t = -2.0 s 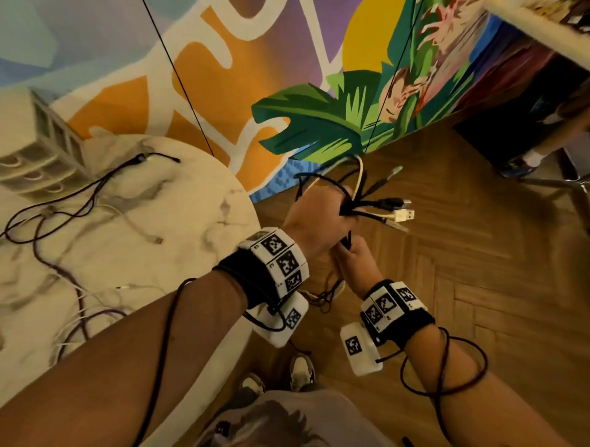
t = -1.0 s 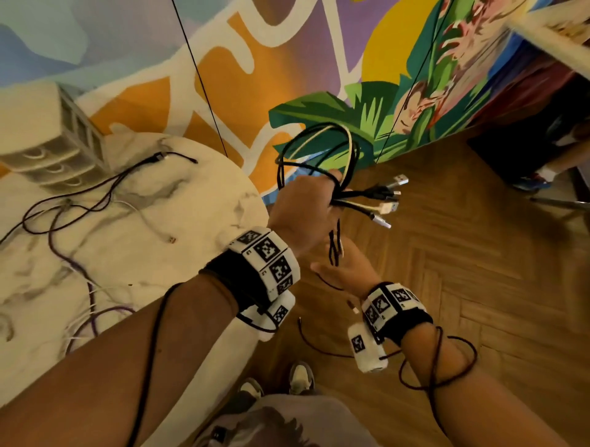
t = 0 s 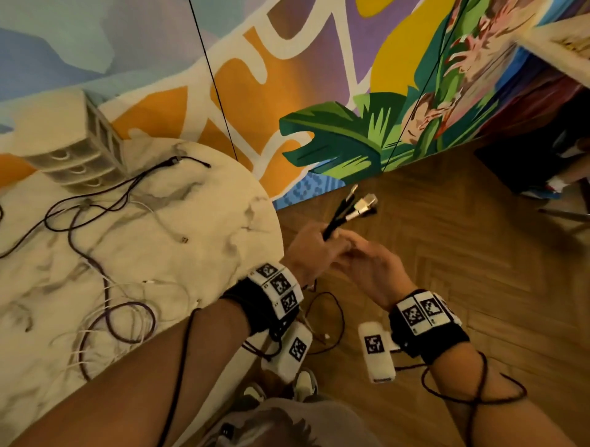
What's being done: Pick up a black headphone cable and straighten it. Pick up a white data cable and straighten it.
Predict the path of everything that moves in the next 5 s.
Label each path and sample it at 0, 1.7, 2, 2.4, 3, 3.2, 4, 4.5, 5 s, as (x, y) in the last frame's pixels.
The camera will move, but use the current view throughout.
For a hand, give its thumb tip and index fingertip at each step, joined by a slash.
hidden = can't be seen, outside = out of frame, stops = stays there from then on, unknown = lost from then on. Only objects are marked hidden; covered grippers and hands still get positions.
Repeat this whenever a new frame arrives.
bundle of black and white cables: (339, 224) (281, 310) (273, 316) (277, 275) (235, 300) (225, 299) (292, 248) (190, 278) (250, 238)
dark purple braided cable: (107, 300) (107, 300) (107, 300) (107, 300) (90, 320) (84, 322) (121, 323) (152, 328) (144, 291)
left hand: (348, 240)/(343, 246) (306, 253)/(296, 247) (286, 260)/(275, 251) (230, 259)/(223, 271) (200, 335)/(198, 326) (207, 327)/(205, 310) (134, 329)/(133, 334) (160, 325)/(159, 334) (99, 315)/(104, 319)
right hand: (345, 244)/(323, 236) (276, 288)/(270, 292) (269, 282)/(266, 297) (255, 275)/(267, 300) (207, 301)/(208, 338) (196, 298)/(192, 325) (274, 237)/(266, 250) (175, 280)/(185, 305) (233, 238)/(236, 262)

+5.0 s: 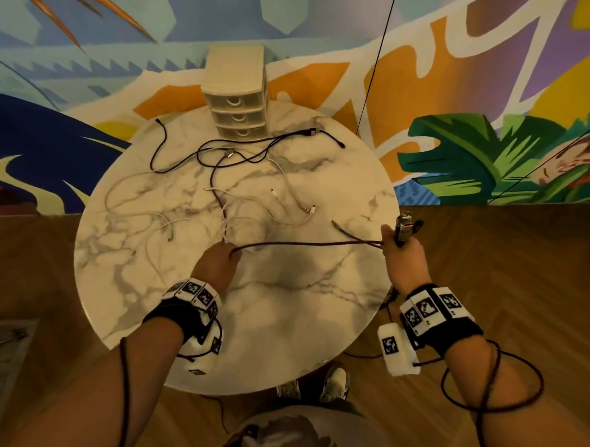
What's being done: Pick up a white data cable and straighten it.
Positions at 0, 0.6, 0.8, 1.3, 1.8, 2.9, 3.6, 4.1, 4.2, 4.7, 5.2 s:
bundle of black and white cables: (404, 232) (315, 261) (346, 240) (382, 242) (312, 266) (391, 248) (417, 253) (429, 261) (431, 260) (445, 244) (493, 203)
dark purple braided cable: (277, 243) (286, 275) (285, 244) (301, 229) (291, 273) (320, 252) (387, 251) (436, 242) (437, 241) hidden hidden
left hand: (238, 250)/(236, 255) (270, 281)/(268, 285) (241, 244)/(242, 245) (236, 255)/(238, 254) (279, 267)/(278, 269) (246, 245)/(253, 252) (380, 227)/(382, 230) (434, 242)/(436, 245) (433, 244)/(433, 246) (466, 270)/(458, 222) (535, 207)/(531, 237)
right hand: (384, 226)/(381, 250) (303, 261)/(313, 282) (323, 238)/(329, 262) (360, 234)/(356, 260) (304, 272)/(305, 289) (377, 245)/(380, 268) (383, 248)/(368, 248) (392, 249)/(398, 273) (393, 249)/(394, 272) (401, 257)/(412, 244) (444, 245)/(447, 247)

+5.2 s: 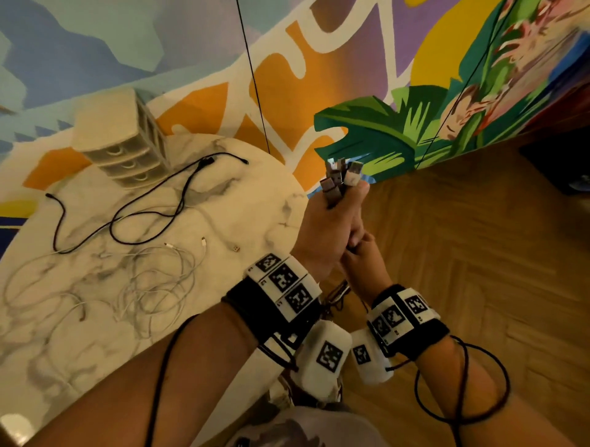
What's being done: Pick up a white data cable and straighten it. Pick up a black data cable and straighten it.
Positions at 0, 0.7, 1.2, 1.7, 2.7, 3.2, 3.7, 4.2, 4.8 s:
bundle of black and white cables: (339, 192) (382, 171) (397, 188) (397, 189) (389, 229) (349, 313) (332, 311) (329, 267) (300, 282)
left hand: (365, 187)/(359, 218) (419, 154)/(397, 172) (450, 160)/(414, 169) (438, 177)/(426, 198) (375, 243)/(362, 238) (378, 236)/(375, 223) (356, 245)/(344, 242) (213, 290)/(214, 289) (177, 356)/(187, 343)
right hand: (327, 237)/(323, 241) (374, 280)/(379, 294) (405, 300)/(412, 307) (387, 306)/(392, 300) (359, 214)/(356, 230) unknown

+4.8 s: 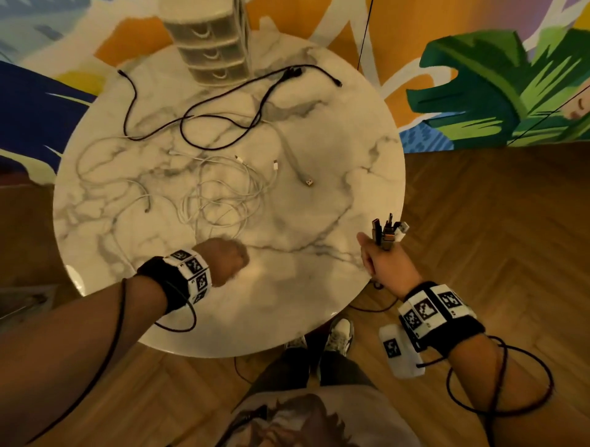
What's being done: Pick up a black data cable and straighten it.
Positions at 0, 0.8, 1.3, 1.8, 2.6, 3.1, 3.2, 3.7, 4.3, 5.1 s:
bundle of black and white cables: (386, 238) (350, 237) (337, 249) (385, 240) (415, 231) (472, 226) (467, 222) (372, 192) (457, 164) (479, 165)
white data cable: (219, 203) (175, 237) (162, 254) (194, 269) (205, 281) (252, 231) (248, 179) (308, 218) (256, 177) (267, 161)
left hand: (233, 271)/(242, 262) (323, 221)/(321, 221) (319, 237)/(328, 236) (275, 292)/(273, 286) (324, 284)/(325, 263) (250, 208)/(248, 214) (246, 161)/(248, 167) (326, 213)/(330, 214) (225, 194)/(226, 193) (209, 168)/(207, 177)
right hand: (359, 231)/(372, 268) (314, 247)/(320, 260) (309, 251)/(298, 257) (366, 205)/(353, 249) (403, 188)/(397, 235) (471, 178)/(453, 224) (448, 178)/(436, 226) (343, 185)/(329, 205) (438, 130)/(396, 156) (465, 134)/(430, 159)

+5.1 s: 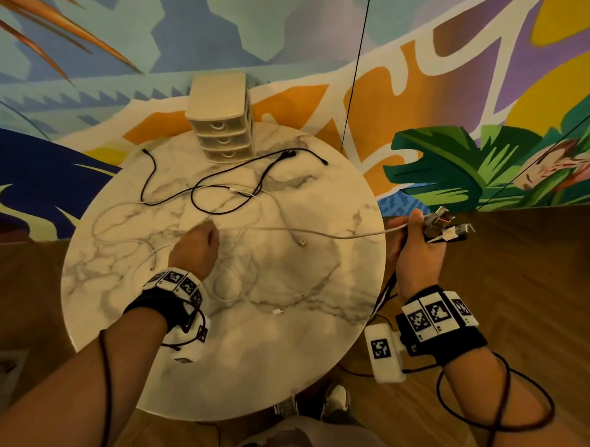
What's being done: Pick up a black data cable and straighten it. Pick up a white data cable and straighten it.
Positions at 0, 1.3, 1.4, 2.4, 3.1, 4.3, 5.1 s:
bundle of black and white cables: (431, 232) (523, 261) (523, 271) outside (544, 236) (560, 241) (507, 271)
white data cable: (272, 229) (418, 308) (454, 292) (537, 341) hidden hidden hidden
left hand: (217, 231)/(215, 238) (398, 342)/(378, 325) (458, 309)/(439, 279) (566, 308)/(575, 300) outside/(576, 244) (573, 255)/(563, 267) (583, 275)/(561, 234)
right hand: (419, 209)/(395, 227) (507, 237)/(475, 253) (502, 246)/(477, 267) (572, 243)/(529, 269) (424, 311)/(436, 330) (469, 302)/(461, 284) (459, 265)/(447, 267)

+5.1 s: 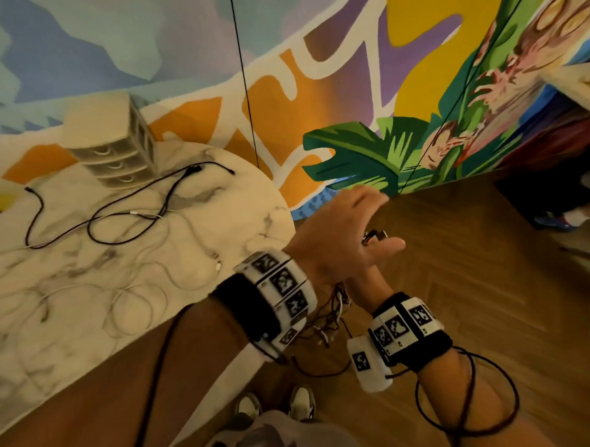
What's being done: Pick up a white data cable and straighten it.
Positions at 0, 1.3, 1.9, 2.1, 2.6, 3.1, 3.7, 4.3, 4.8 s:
bundle of black and white cables: (369, 244) (319, 274) (303, 279) (287, 280) (266, 281) (274, 281) (309, 251) (242, 246) (266, 233)
white data cable: (131, 307) (131, 307) (125, 313) (141, 324) (123, 323) (116, 322) (181, 322) (189, 263) (161, 284)
left hand: (401, 236)/(388, 204) (329, 269)/(327, 251) (233, 290)/(227, 294) (253, 285)/(261, 279) (241, 269)/(243, 275) (254, 268)/(256, 267) (192, 329)/(190, 330) (182, 263)/(183, 266) (151, 291)/(150, 293)
right hand: (329, 248)/(324, 252) (299, 281)/(295, 272) (278, 274)/(269, 305) (262, 275)/(254, 297) (239, 278)/(231, 299) (248, 287)/(244, 295) (293, 229)/(292, 260) (206, 237)/(197, 277) (239, 230)/(224, 259)

